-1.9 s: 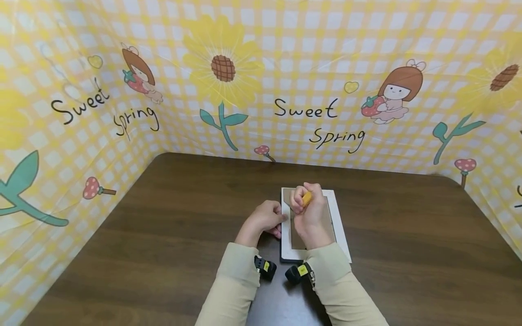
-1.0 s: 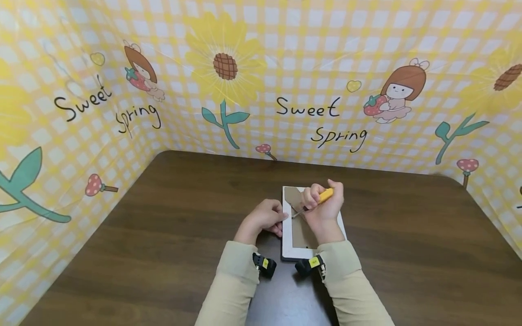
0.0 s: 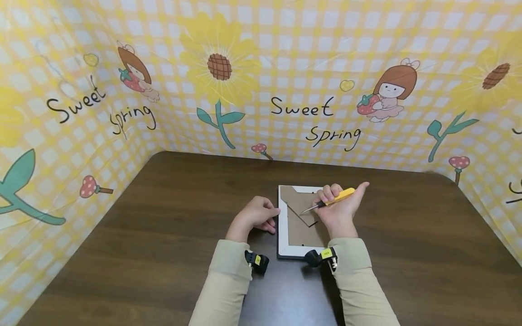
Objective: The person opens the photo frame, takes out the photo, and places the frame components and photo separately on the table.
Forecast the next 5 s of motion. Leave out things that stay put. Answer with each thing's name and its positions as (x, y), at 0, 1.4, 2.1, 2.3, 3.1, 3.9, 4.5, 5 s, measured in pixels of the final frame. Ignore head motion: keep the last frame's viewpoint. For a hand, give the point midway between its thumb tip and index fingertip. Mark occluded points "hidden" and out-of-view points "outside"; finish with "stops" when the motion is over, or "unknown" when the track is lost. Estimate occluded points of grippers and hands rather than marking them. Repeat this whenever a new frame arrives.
yellow-handled screwdriver: (329, 201) (337, 190) (335, 190) (334, 190) (334, 189) (339, 192) (343, 200) (349, 208)
left hand: (269, 212) (268, 247) (270, 248) (269, 245) (264, 234) (263, 228) (262, 224) (262, 217)
right hand: (343, 189) (313, 186) (311, 190) (313, 189) (317, 189) (325, 193) (332, 201) (337, 211)

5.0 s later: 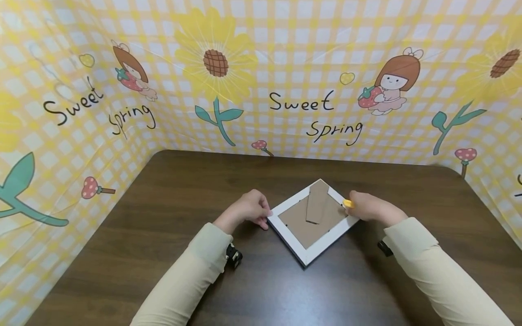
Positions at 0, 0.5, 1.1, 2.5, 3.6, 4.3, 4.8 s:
white photo frame with cardboard back: (314, 220) (317, 221) (318, 222) (320, 223) (320, 223) (325, 224) (324, 226)
yellow-handled screwdriver: (351, 205) (355, 209) (358, 215) (343, 189) (347, 194) (358, 204) (371, 187)
left hand: (262, 214) (264, 211) (267, 207) (269, 216) (270, 213) (276, 208) (273, 203)
right hand: (339, 207) (342, 213) (346, 219) (323, 187) (327, 195) (338, 204) (342, 185)

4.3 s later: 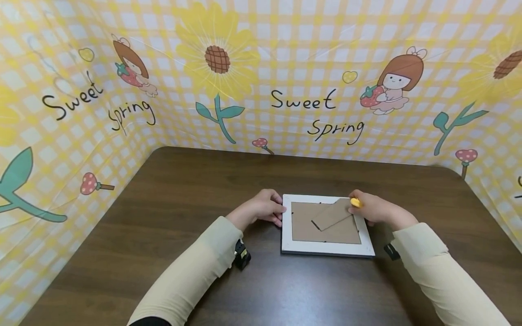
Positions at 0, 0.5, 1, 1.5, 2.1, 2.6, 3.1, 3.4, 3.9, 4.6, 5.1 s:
yellow-handled screwdriver: (358, 204) (372, 187) (360, 182) (331, 196) (323, 201) (323, 203) (322, 203) (320, 202) (313, 199) (292, 194) (306, 194)
right hand: (338, 203) (343, 185) (364, 167) (334, 181) (326, 190) (327, 192) (326, 193) (323, 193) (311, 190) (284, 187) (297, 184)

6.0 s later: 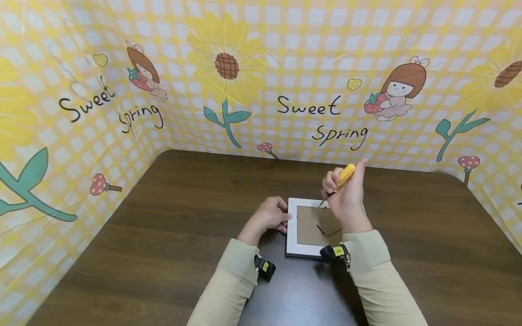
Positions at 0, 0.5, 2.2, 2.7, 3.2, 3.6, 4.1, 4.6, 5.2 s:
yellow-handled screwdriver: (338, 183) (355, 178) hidden hidden (439, 215) stops
left hand: (281, 214) (281, 213) (281, 213) (281, 213) (276, 212) (280, 229) (282, 233) (281, 230) (281, 224)

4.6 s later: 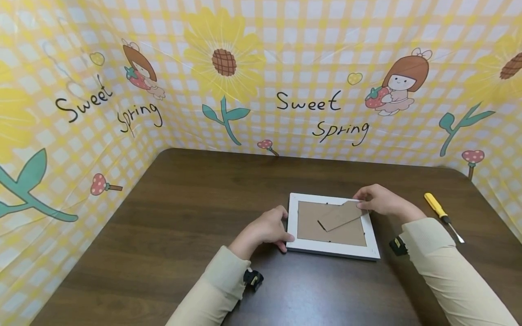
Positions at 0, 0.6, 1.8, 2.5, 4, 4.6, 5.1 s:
left hand: (282, 228) (282, 222) (280, 211) (276, 207) (275, 222) stops
right hand: (345, 203) (348, 204) (355, 219) (353, 227) (329, 205) (327, 210) (331, 218)

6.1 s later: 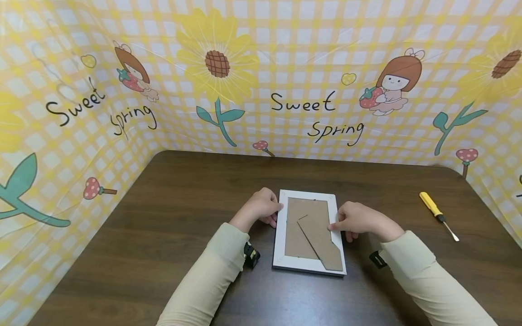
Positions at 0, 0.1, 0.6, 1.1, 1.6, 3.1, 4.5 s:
left hand: (272, 209) (271, 209) (271, 214) (273, 216) (270, 216) (274, 201) (283, 194)
right hand: (325, 229) (325, 229) (322, 217) (319, 228) (318, 227) (319, 224) (323, 200)

